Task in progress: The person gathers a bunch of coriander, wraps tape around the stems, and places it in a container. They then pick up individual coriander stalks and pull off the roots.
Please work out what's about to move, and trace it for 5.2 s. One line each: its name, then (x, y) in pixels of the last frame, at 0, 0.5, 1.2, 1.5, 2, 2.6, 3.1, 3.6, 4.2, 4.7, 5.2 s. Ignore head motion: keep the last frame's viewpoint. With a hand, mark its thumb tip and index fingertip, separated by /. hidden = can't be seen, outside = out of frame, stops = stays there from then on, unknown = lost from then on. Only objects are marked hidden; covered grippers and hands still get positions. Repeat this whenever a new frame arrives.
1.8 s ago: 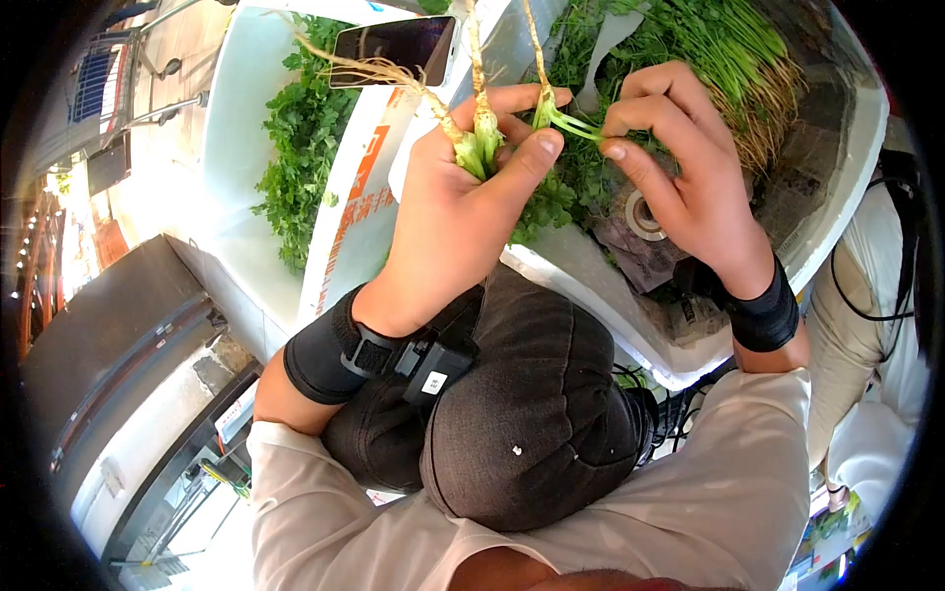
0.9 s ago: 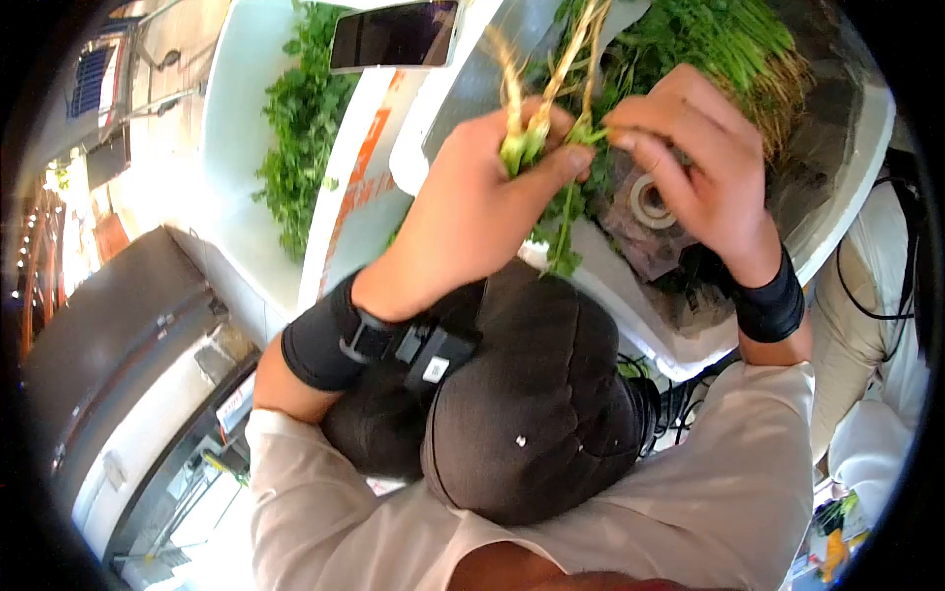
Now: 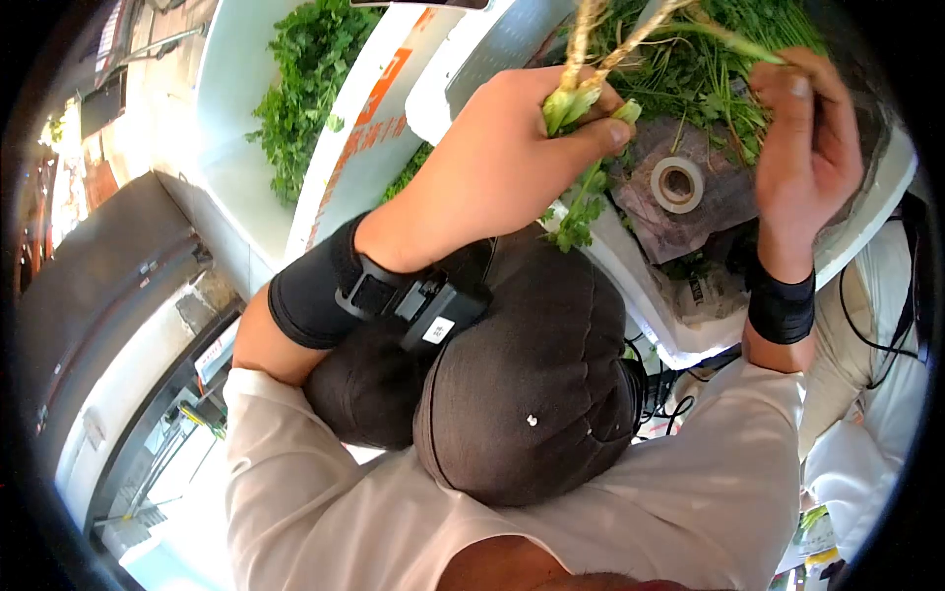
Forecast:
bunch of coriander with long roots: (569, 106) (539, 78) (457, 45) (468, 51) (481, 62) (488, 64) (503, 68) (541, 87) (523, 58) (527, 60) (565, 103)
coriander stalk with long root: (731, 40) (635, 86) hidden hidden hidden hidden hidden hidden hidden hidden hidden
thin coriander stalk: hidden hidden hidden hidden hidden (671, 78) (644, 90) (663, 93) (620, 58) (625, 56) (649, 146)
left hand: (620, 136)/(606, 132) (612, 71)/(623, 76) (526, 18)/outside (539, 43)/outside (548, 56)/(570, 35) (550, 58)/(576, 46) (563, 58)/(588, 53) (609, 96)/(625, 66) (616, 54)/(606, 41) (615, 41)/(611, 27) (645, 127)/(655, 101)
right hand: (790, 82)/(776, 49) (683, 114)/(683, 95) (709, 64)/(708, 31) (679, 108)/(686, 80) (657, 61)/(662, 55) (699, 68)/(692, 49) (685, 85)/(673, 70) (699, 48)/outside (636, 103)/(627, 14) (670, 75)/(664, 49) (730, 60)/(728, 43)

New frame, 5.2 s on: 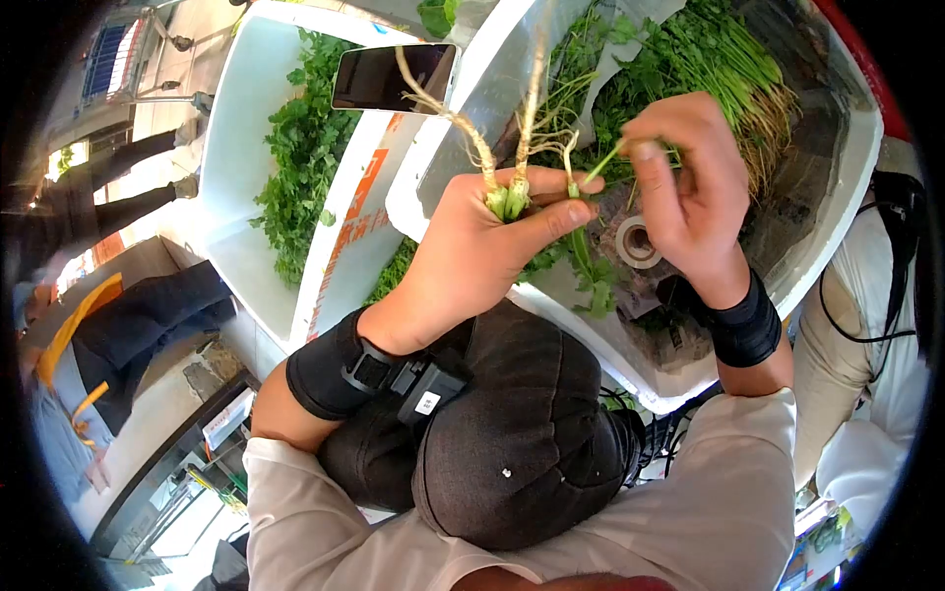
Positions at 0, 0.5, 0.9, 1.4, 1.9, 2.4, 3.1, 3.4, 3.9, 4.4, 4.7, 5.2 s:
bunch of coriander with long roots: (508, 201) (471, 182) (486, 187) (496, 190) (493, 188) (491, 186) (481, 170) (440, 163) (473, 194) (455, 170) (482, 177) (519, 169)
thin coriander stalk: (579, 229) (555, 181) (570, 189) (587, 236) (584, 228) (556, 221) hidden hidden hidden hidden hidden hidden
left hand: (577, 211)/(589, 181) (542, 156)/(559, 142) (557, 180)/(568, 161) (565, 188)/(572, 167) (562, 187)/(565, 177) (549, 172)/(558, 159) (514, 142)/(535, 157) (459, 119)/(495, 126) (462, 118)/(488, 126) (495, 124)/(504, 143) (536, 138)/(511, 159) (547, 135)/(559, 156)
right hand: (642, 132)/(636, 117) (576, 192)/(577, 152) (584, 174)/(587, 155) (643, 115)/(637, 93) (596, 176)/(586, 160) (603, 150)/(591, 128) (609, 147)/(595, 117) (617, 143)/(602, 115) (610, 155)/(600, 132) (543, 254)/(536, 171) (522, 272)/(528, 184) (543, 232)/(556, 200)

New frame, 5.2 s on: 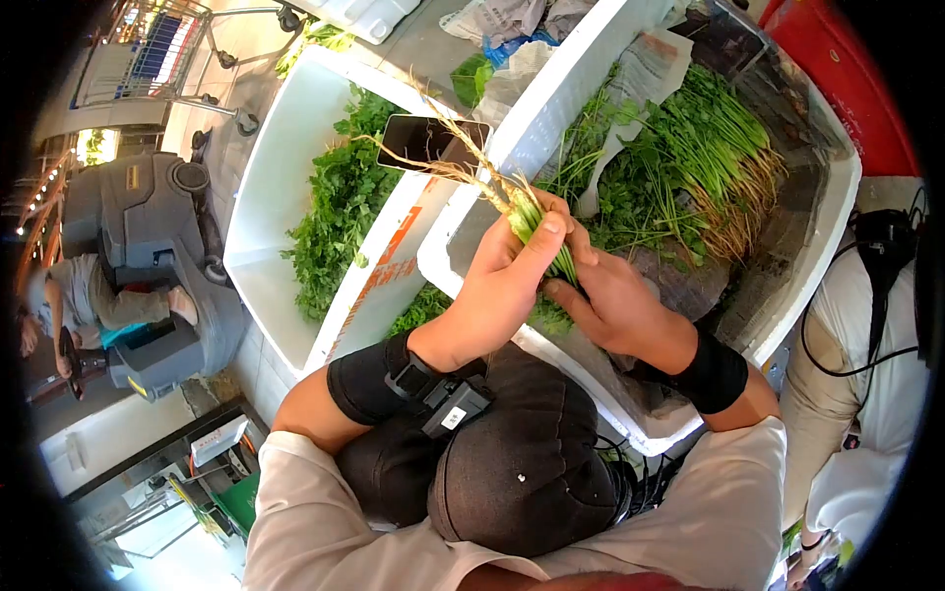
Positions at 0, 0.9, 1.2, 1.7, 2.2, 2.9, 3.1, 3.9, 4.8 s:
bunch of coriander with long roots: (534, 233) (515, 236) (516, 251) (512, 251) stops
leafy coriander plant: hidden (719, 110) (719, 110) (718, 110) (713, 114) (722, 93) (717, 77) (715, 108) (689, 112)
left hand: (557, 210)/(564, 224) (564, 226)/(551, 231) (581, 257)/(533, 261) (574, 250)/(524, 263) (572, 247)/(526, 262) (556, 249)/(516, 258) (559, 242)/(515, 263) (554, 251)/(520, 259) (557, 247)/(523, 258)
right hand: (550, 285)/(561, 260) (705, 158)/(721, 148) (732, 126)/(754, 116) (730, 124)/(762, 121) (716, 143)/(748, 125) (760, 118)/(768, 99) (763, 98)/(770, 84) (750, 152)/(758, 133) (712, 159)/(710, 131)

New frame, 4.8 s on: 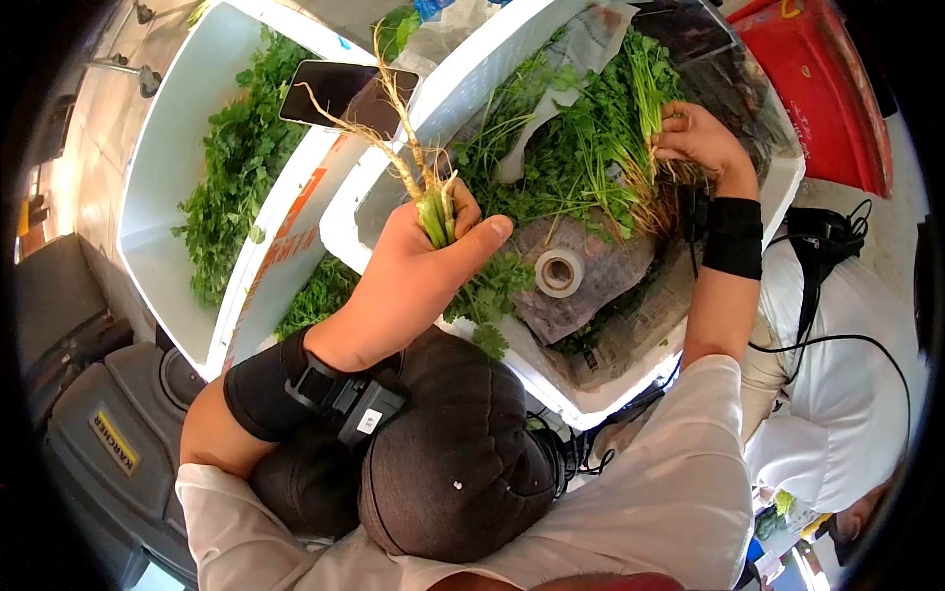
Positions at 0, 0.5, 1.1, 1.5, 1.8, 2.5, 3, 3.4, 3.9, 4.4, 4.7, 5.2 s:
bunch of coriander with long roots: (439, 220) (434, 225) (416, 217) (382, 209) (386, 212) (389, 212) (447, 212) (456, 226) (472, 226) (467, 225) (476, 223) (486, 224)
leafy coriander plant: (648, 89) (657, 79) (684, 71) (691, 86) (552, 154) (551, 176) (502, 188) (504, 189) (519, 196) (509, 193) (517, 194) (524, 200)
left hand: (498, 222)/(458, 234) (495, 225)/(455, 236) (475, 216)/(436, 234) (439, 187)/(404, 217) (444, 189)/(408, 219) (446, 193)/(418, 218) (498, 224)/(480, 196) (504, 245)/(493, 212) (508, 250)/(492, 207) (514, 241)/(506, 196) (509, 245)/(500, 200) (511, 248)/(498, 212)
right hand: (655, 137)/(653, 109) (649, 111)/(678, 93) (707, 116)/(721, 104) (706, 129)/(717, 117) (609, 199)/(618, 155) (593, 214)/(596, 200) (532, 237)/(506, 204) (509, 249)/(483, 212) (527, 249)/(500, 212) (524, 251)/(497, 199) (520, 265)/(493, 202) (524, 264)/(493, 196)

